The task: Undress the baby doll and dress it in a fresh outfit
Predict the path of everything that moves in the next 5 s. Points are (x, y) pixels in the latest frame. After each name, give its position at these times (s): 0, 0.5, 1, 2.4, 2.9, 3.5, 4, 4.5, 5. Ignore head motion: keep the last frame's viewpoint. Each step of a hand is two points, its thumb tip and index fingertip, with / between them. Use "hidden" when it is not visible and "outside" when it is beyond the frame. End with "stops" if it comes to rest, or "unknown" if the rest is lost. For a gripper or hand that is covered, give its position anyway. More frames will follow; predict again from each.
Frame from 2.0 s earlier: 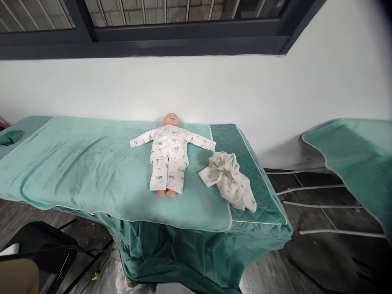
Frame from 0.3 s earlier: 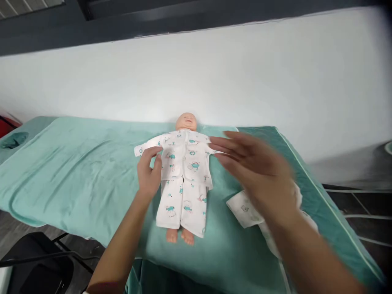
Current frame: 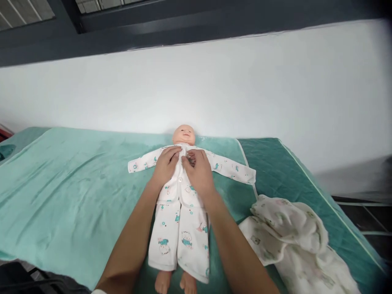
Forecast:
right hand: (184, 155)/(185, 153) (185, 149)/(185, 155) (191, 145)/(191, 151) unknown

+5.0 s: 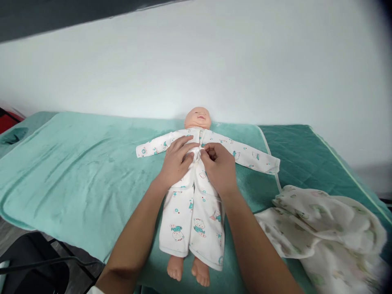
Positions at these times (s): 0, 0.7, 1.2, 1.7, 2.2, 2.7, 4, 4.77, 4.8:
white baby shirt with teal print: (197, 158) (198, 159) (197, 158) (199, 157) (199, 157) (198, 157) (220, 153) (162, 151) (162, 150)
left hand: (191, 154)/(201, 148) (194, 165)/(198, 164) (198, 167)/(196, 166) (197, 166)/(197, 165) (196, 162)/(196, 163) (196, 161)/(197, 164) (195, 166)/(189, 166) (139, 144)/(137, 144) (138, 145)/(135, 144)
right hand: (203, 151)/(203, 151) (210, 154)/(213, 154) (199, 171)/(201, 172) (204, 166)/(206, 169) (203, 167)/(200, 167) (202, 165)/(200, 165) (250, 159)/(254, 157) (222, 160)/(217, 149) (224, 162)/(218, 149)

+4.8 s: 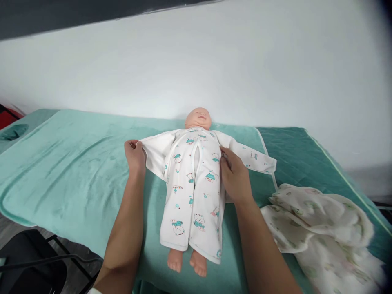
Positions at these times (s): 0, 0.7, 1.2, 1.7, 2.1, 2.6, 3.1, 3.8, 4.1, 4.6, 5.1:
baby doll: (195, 167) (195, 167) (198, 169) (198, 170) (209, 169) (204, 171) (200, 174) (199, 171) (199, 171) (199, 171) (193, 170)
white baby shirt with teal print: (163, 149) (220, 150) (168, 151) (167, 160) (173, 163) (169, 163) (167, 163) (228, 154) (230, 156) (232, 163) (229, 165)
left hand: (140, 143)/(138, 142) (173, 144)/(178, 135) (160, 142)/(165, 136) (160, 143)/(164, 135) (152, 148)/(160, 142) (154, 149)/(157, 143) (156, 148)/(158, 139) (153, 150)/(155, 140) (174, 148)/(183, 136) (228, 149)/(226, 151) (223, 145)/(224, 142)
right hand: (224, 160)/(219, 149) (186, 142)/(182, 136) (176, 146)/(175, 139) (171, 144)/(169, 138) (183, 136)/(180, 135) (173, 142)/(171, 139) (210, 137)/(204, 132) (233, 146)/(231, 140) (230, 154)/(235, 145) (237, 147)/(235, 143) (244, 147)/(241, 145)

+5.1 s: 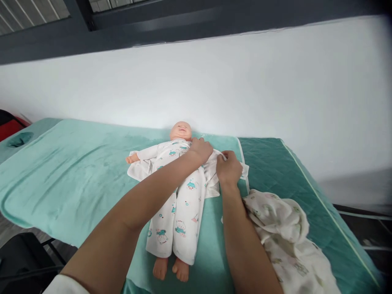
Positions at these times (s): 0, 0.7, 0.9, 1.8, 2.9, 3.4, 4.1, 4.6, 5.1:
baby doll: (178, 176) (174, 175) (168, 173) (166, 176) (168, 177) stops
white baby shirt with teal print: (211, 171) (210, 173) (208, 174) (206, 175) (209, 177) (203, 174) stops
white baby pants with teal print: (176, 204) (176, 204) (176, 204) (176, 204) (176, 204) (168, 201) (162, 204) (164, 212) (167, 218)
left hand: (205, 154)/(208, 151) (204, 154)/(208, 151) (196, 149)/(202, 146) (191, 149)/(198, 146) (204, 156)/(209, 153) (178, 149)/(180, 146) (167, 160)/(162, 156) (161, 162)/(159, 163) (155, 178)/(151, 180)
right hand: (223, 156)/(222, 153) (226, 157)/(225, 153) (229, 158)/(228, 154) (225, 157)/(227, 152) (227, 153)/(228, 150) (197, 155)/(196, 149) (171, 152)/(176, 152) (187, 175)/(200, 188) (182, 190)/(197, 191)

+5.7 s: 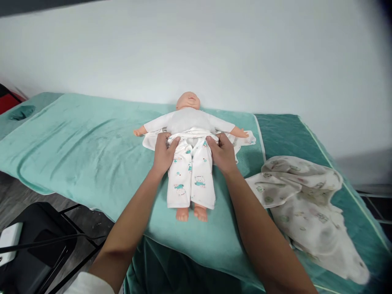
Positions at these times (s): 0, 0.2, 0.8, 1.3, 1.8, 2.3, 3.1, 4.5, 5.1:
baby doll: (190, 137) (190, 137) (190, 137) (190, 137) (190, 137) (190, 137) (190, 137) hidden (184, 147)
white baby pants with teal print: (191, 170) (190, 173) (191, 186) (189, 188) (189, 191) (184, 193) (191, 210) (144, 203) (151, 194)
left hand: (176, 138)/(172, 139) (176, 141)/(173, 141) (178, 172)/(171, 165) (174, 173)/(171, 171) (190, 240)/(180, 194) (176, 215)/(174, 181) (176, 226)/(182, 207) (92, 135)/(108, 112) (174, 161)/(168, 146)
right hand: (207, 138)/(213, 145) (204, 146)/(212, 149) (205, 168)/(211, 167) (192, 205)/(205, 179) (198, 185)/(205, 183) (184, 234)/(196, 201) (206, 226)/(205, 207) unknown

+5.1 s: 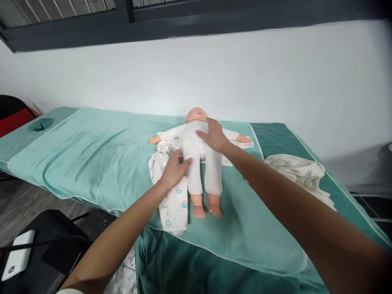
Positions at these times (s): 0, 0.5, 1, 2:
baby doll: (199, 149) (192, 141) (142, 132) (149, 130)
white baby shirt with teal print: (227, 154) (227, 154) (227, 154) (203, 164)
white baby pants with teal print: (171, 190) (171, 190) (171, 190) (190, 200)
left hand: (192, 160)/(184, 149) (191, 141)/(190, 142) (135, 131)/(137, 139) (196, 166)/(202, 149)
right hand: (197, 131)/(205, 119) (190, 118)/(193, 120) (146, 116)/(153, 109) (204, 151)/(195, 154)

